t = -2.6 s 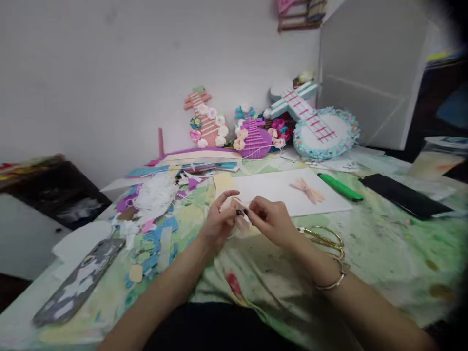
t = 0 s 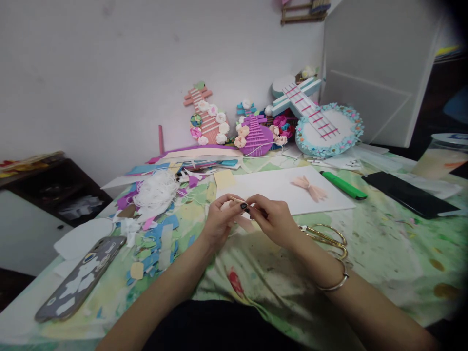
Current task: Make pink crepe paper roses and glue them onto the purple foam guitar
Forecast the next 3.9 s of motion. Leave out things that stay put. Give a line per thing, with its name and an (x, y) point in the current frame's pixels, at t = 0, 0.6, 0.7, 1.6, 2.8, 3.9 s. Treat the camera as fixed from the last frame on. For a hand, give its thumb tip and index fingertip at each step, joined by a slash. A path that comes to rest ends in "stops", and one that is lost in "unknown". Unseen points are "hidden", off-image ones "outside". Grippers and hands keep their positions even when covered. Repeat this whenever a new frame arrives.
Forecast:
right hand: (249, 209)/(245, 209) (252, 205)/(249, 207) (251, 205)/(250, 207) (256, 205)/(249, 198) (253, 203)/(248, 197) (253, 202)/(250, 201)

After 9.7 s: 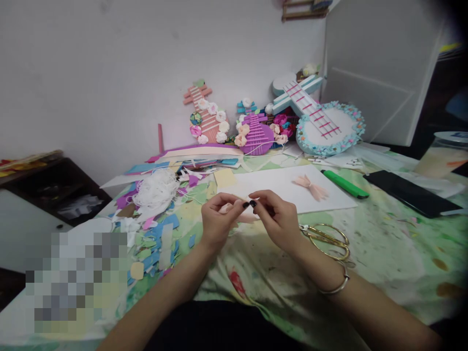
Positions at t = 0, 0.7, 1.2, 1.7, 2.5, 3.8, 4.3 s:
right hand: (255, 203)/(250, 199) (253, 203)/(254, 197) (253, 203)/(256, 197) (253, 204)/(256, 201) (252, 203)/(262, 208) (251, 206)/(248, 206) (252, 205)/(253, 206)

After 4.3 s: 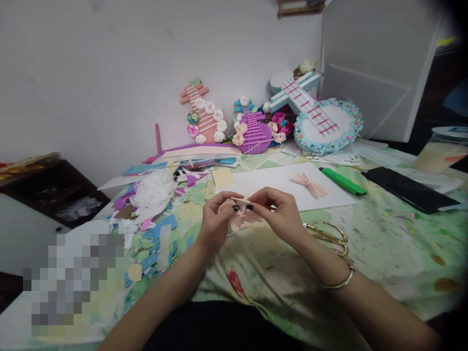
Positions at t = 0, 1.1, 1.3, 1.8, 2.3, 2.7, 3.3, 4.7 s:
pale pink crepe paper petals: (242, 216) (238, 213) (237, 213) (237, 210) (236, 209) (236, 211) (235, 209) (242, 214)

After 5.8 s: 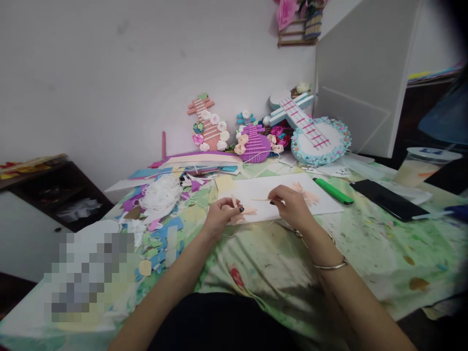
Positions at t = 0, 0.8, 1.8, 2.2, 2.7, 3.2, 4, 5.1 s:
pale pink crepe paper petals: (240, 213) (249, 224) (246, 225) (246, 222) (246, 223) (246, 227) (244, 230) (240, 229)
thin wooden stick: (260, 200) (246, 195) (245, 202) (247, 201) (248, 202) (248, 209) hidden (287, 205)
left hand: (244, 209)/(240, 206) (254, 218)/(253, 211) (244, 215)/(244, 211) (241, 216)/(240, 213) (241, 216)/(240, 214) (245, 216)/(244, 213) (246, 218)/(246, 212) (240, 209)/(241, 214)
right hand: (276, 201)/(269, 202) (250, 205)/(248, 208) (248, 210)/(248, 206) (251, 211)/(250, 212) (252, 211)/(249, 210) (248, 214)/(245, 211) (252, 210)/(241, 208) (247, 211)/(244, 212)

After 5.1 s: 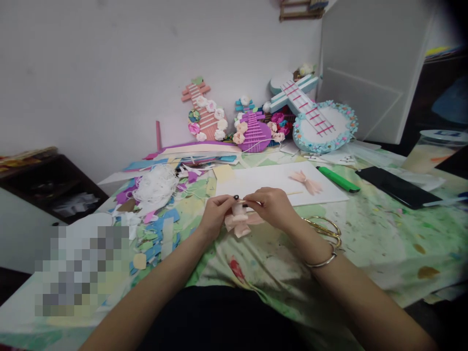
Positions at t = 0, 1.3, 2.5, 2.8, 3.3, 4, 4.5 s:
pale pink crepe paper petals: (240, 219) (242, 220) (241, 216) (242, 216) (241, 206) (238, 208) (242, 213)
left hand: (239, 198)/(240, 204) (243, 203)/(244, 203) (244, 205)/(242, 200) (243, 207)/(242, 200) (242, 206)/(241, 202) (237, 209)/(243, 209) (240, 204)/(243, 205)

